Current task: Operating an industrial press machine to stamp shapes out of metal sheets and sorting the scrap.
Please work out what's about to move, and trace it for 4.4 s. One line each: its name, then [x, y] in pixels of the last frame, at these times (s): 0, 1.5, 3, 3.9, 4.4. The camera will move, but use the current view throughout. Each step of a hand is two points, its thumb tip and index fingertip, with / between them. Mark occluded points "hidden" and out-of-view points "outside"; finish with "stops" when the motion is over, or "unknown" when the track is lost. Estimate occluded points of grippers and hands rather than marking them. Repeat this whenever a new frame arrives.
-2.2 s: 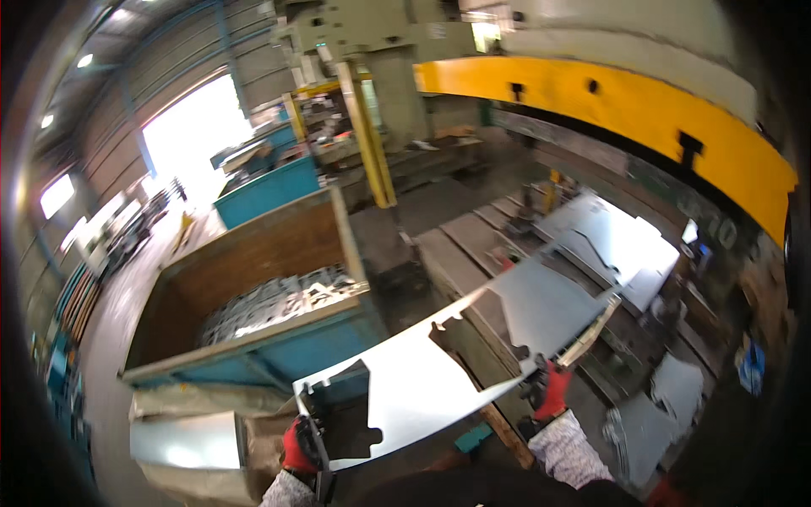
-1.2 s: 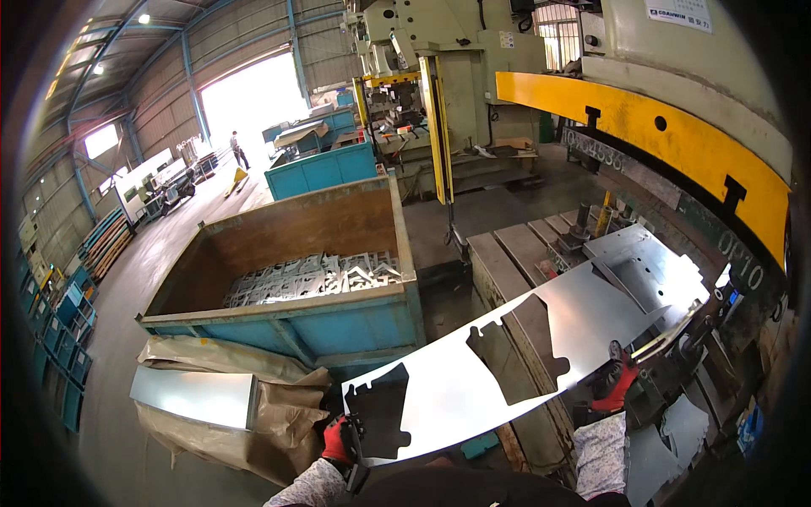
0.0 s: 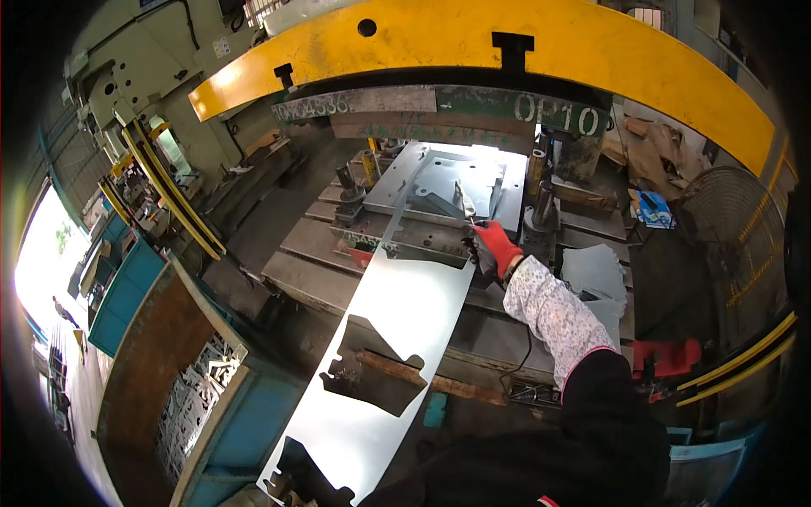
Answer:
long metal sheet with cutouts: [399, 304] [420, 278] [415, 270] [410, 266] [407, 270]
metal gripping tongs: [468, 210] [588, 361] [544, 380] [544, 376] [533, 376]
stamped flat metal piece: [456, 181] [583, 333] stops
left hand: outside/[307, 500] [371, 388]/[376, 401] [333, 371]/[345, 361] [325, 366]/[336, 355] [325, 368]/[338, 357]
right hand: [469, 227]/[467, 235] [593, 400]/[602, 378] [556, 411]/[559, 391] [557, 408]/[560, 387] [551, 407]/[554, 383]

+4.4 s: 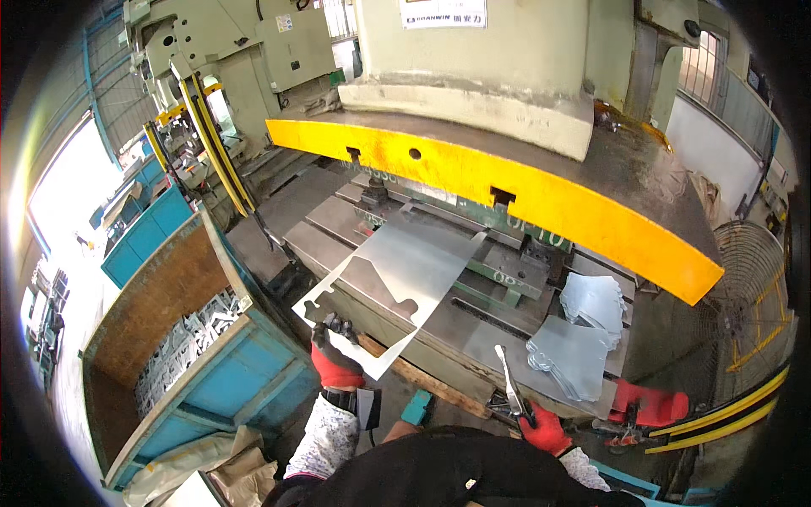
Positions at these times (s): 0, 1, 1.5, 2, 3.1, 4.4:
long metal sheet with cutouts: [412, 253] [414, 277] [430, 277] [464, 203] [478, 195] [443, 234]
metal gripping tongs: [511, 385] [491, 237] [485, 226] [559, 367] [594, 401] [548, 342]
stamped flat metal piece: hidden [476, 186] [472, 184] [549, 304] [587, 348] [573, 352]
left hand: [316, 323]/[331, 317] [344, 366]/[357, 363] [375, 385]/[379, 388] [431, 283]/[436, 282] [445, 232]/[443, 241] [435, 235]/[436, 233]
right hand: [520, 421]/[529, 398] [492, 272]/[489, 276] [492, 256]/[486, 263] [554, 413]/[564, 399] [580, 432]/[577, 433] [559, 371]/[544, 366]

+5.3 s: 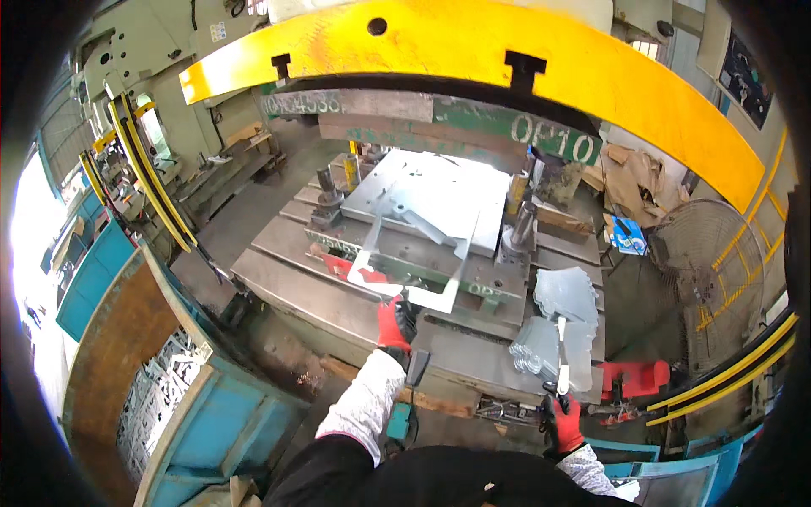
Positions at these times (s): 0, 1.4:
long metal sheet with cutouts: [416, 253] [418, 227]
metal gripping tongs: [561, 364] [595, 386]
stamped flat metal piece: [440, 198] [577, 348]
left hand: [404, 291]/[407, 284] [396, 275]/[398, 257]
right hand: [550, 400]/[552, 389] [594, 418]/[588, 414]

